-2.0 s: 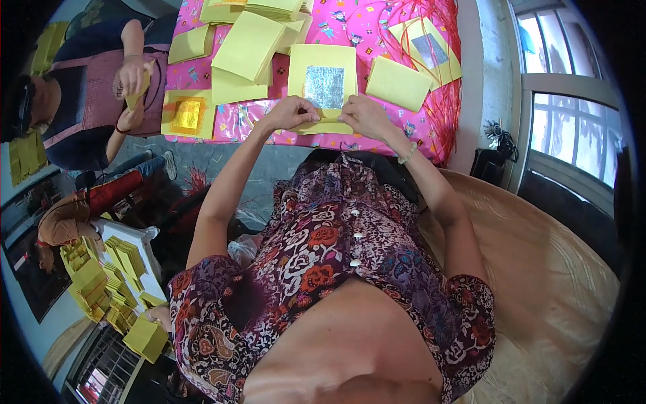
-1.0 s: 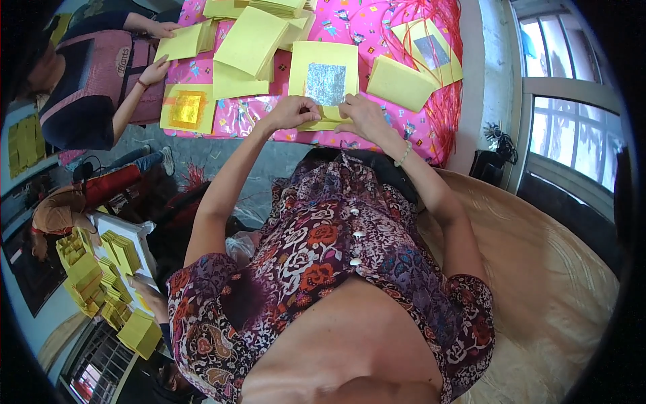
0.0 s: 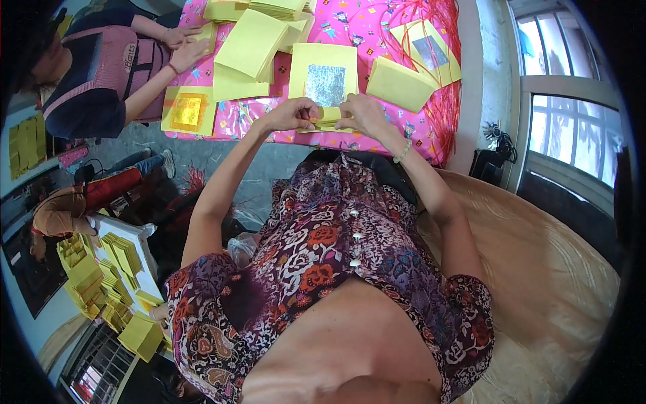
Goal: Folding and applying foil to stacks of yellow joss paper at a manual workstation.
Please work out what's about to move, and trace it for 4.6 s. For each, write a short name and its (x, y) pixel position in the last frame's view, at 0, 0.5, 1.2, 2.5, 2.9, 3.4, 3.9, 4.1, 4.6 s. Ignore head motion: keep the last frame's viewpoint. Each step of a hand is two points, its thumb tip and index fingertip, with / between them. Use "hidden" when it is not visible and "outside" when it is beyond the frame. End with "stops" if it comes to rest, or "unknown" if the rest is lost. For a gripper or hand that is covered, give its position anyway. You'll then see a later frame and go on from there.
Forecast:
left hand: (313, 130)/(317, 117) (312, 128)/(316, 117) (292, 116)/(302, 88) (298, 101)/(287, 84) (295, 102)/(283, 82) (298, 97)/(292, 81) (299, 90)/(293, 76) (301, 88)/(294, 74) (317, 87)/(310, 74)
right hand: (337, 128)/(350, 118) (340, 129)/(350, 115) (349, 118)/(350, 112) (345, 104)/(358, 110) (347, 104)/(359, 111) (347, 100)/(360, 108) (345, 92)/(357, 99) (345, 89)/(358, 96) (345, 85)/(358, 91)

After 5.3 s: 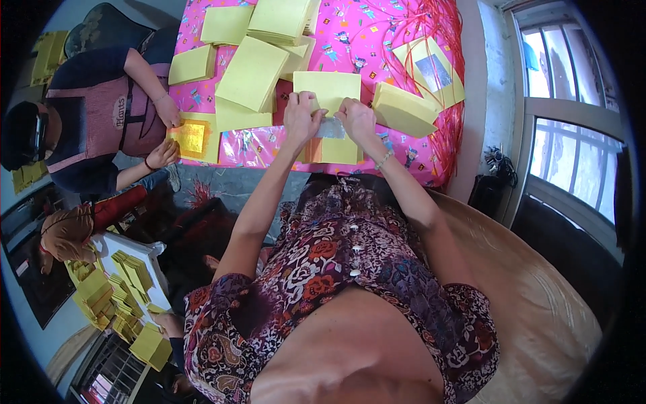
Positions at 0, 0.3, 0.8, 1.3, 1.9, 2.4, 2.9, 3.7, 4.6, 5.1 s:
yellow joss paper bundle with silver foil: (328, 93) (328, 92) (329, 93) (327, 90) (326, 92) (325, 90) (323, 86) (439, 121) (386, 110) (383, 109)
left hand: (324, 111)/(311, 97) (325, 113)/(312, 96) (326, 113)/(314, 97) (319, 113)/(313, 98) (305, 113)/(307, 101) (299, 109)/(300, 99) (300, 93)/(288, 88) (370, 118)/(371, 92) (364, 89)/(367, 83) (366, 88)/(374, 72)
right hand: (338, 115)/(346, 112) (338, 118)/(345, 115) (345, 116)/(351, 113) (332, 116)/(339, 109) (331, 116)/(338, 110) (329, 115)/(336, 95) (326, 112)/(332, 94) (454, 143)/(456, 128) (401, 120)/(400, 112) (398, 115)/(398, 111)

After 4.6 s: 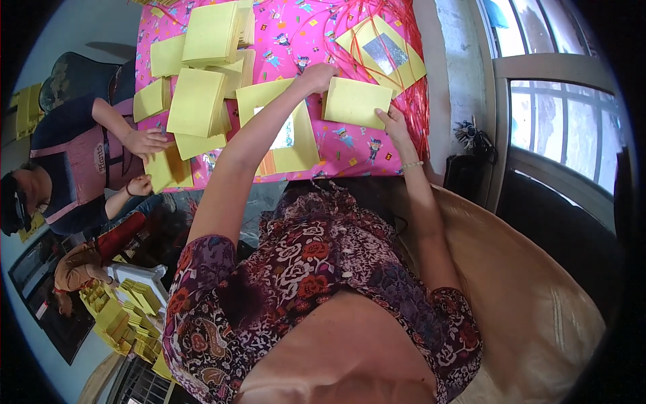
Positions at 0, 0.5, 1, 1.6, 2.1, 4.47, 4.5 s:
yellow joss paper bundle with silver foil: (358, 102) (357, 102) (359, 100) (359, 99) (360, 97) (373, 100) (373, 100)
yellow joss paper bundle with silver foil: (283, 131) (283, 131) (283, 131) (283, 131) (283, 131) (264, 130) (266, 125)
left hand: (334, 84)/(336, 78) (335, 84)/(341, 66) (342, 114)/(347, 93) (342, 113)/(346, 91) (337, 107)/(344, 91) (270, 120)/(267, 115) (271, 119)/(267, 114)
right hand: (376, 109)/(374, 101) (373, 104)/(372, 100) (371, 101)/(372, 100) (362, 111)/(371, 107) (368, 108)/(374, 104) (317, 136)/(317, 110) (317, 133)/(318, 108)

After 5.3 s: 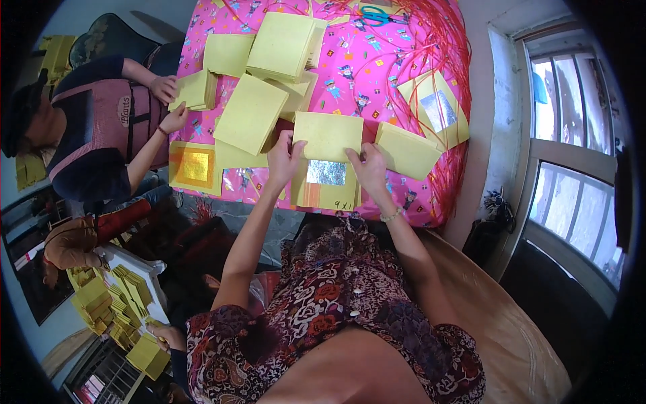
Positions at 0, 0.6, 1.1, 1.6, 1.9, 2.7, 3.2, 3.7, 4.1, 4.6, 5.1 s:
yellow joss paper bundle with silver foil: (328, 136) (327, 136) (330, 127) (332, 125) (334, 125) (333, 129) (331, 124) (329, 121) (328, 118) (328, 116) (362, 130)
left hand: (304, 142)/(297, 139) (303, 138)/(292, 129) (308, 133)/(303, 130) (327, 138)/(310, 130) (330, 142)/(313, 132) (332, 148)/(309, 129) (314, 141)/(308, 124) (306, 136)/(304, 120) (312, 130)/(294, 120) (306, 120)/(300, 117) (328, 135)/(325, 117)
right hand: (348, 152)/(360, 157) (348, 149)/(359, 153) (348, 141)/(360, 142) (351, 133)/(365, 132) (340, 149)/(346, 146) (350, 150)/(355, 148) (347, 145)/(352, 144) (343, 141)/(352, 131) (337, 139)/(344, 130) (338, 139)/(346, 133) (385, 146)/(381, 141)

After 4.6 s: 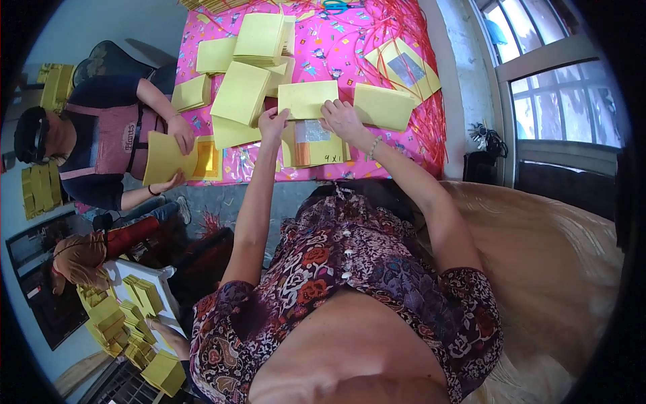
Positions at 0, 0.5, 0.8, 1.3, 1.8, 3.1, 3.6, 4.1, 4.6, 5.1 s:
yellow joss paper bundle with silver foil: (307, 100) (340, 101) (379, 104) (372, 109) (371, 108) (375, 103) stops
yellow joss paper bundle marked 9x1: (314, 139) (314, 139) (314, 139) (314, 139) (314, 139) (306, 122) stops
left hand: (288, 109)/(283, 108) (307, 114)/(302, 100) (353, 109)/(347, 92) (348, 115)/(338, 102) (348, 116)/(337, 102) (305, 165)/(303, 147) (305, 162)/(305, 157) (308, 156)/(306, 154) stops
right hand: (321, 121)/(328, 114) (365, 116)/(361, 113) (396, 117)/(397, 117) (388, 118)/(395, 122) (386, 118)/(394, 121) (335, 163)/(333, 144) (335, 158)/(341, 152) (334, 154)/(342, 149) stops

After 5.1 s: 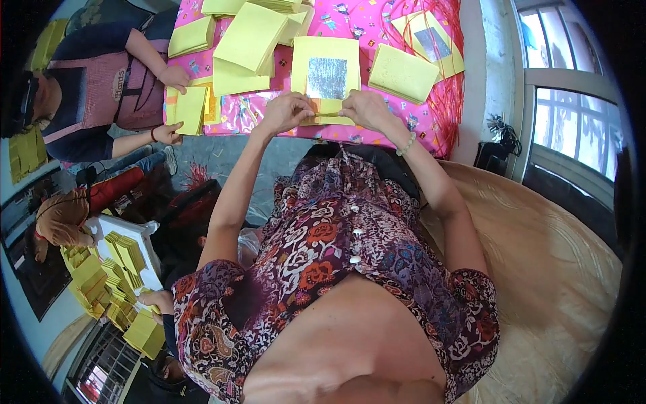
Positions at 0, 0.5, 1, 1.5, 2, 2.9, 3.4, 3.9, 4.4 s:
left hand: (312, 114)/(308, 113) (298, 118)/(306, 97) (302, 83)/(295, 70) (302, 86)/(292, 76) (302, 96)/(291, 80) (303, 88)/(294, 70) (320, 88)/(312, 79) (329, 90)/(317, 78) (330, 91)/(316, 80)
right hand: (341, 115)/(351, 112) (342, 110)/(348, 106) (348, 106)/(352, 89) (348, 92)/(360, 98) (349, 99)/(362, 106) (349, 95)/(362, 98) (350, 85)/(365, 91) (341, 93)/(348, 91) (346, 96)/(351, 94)

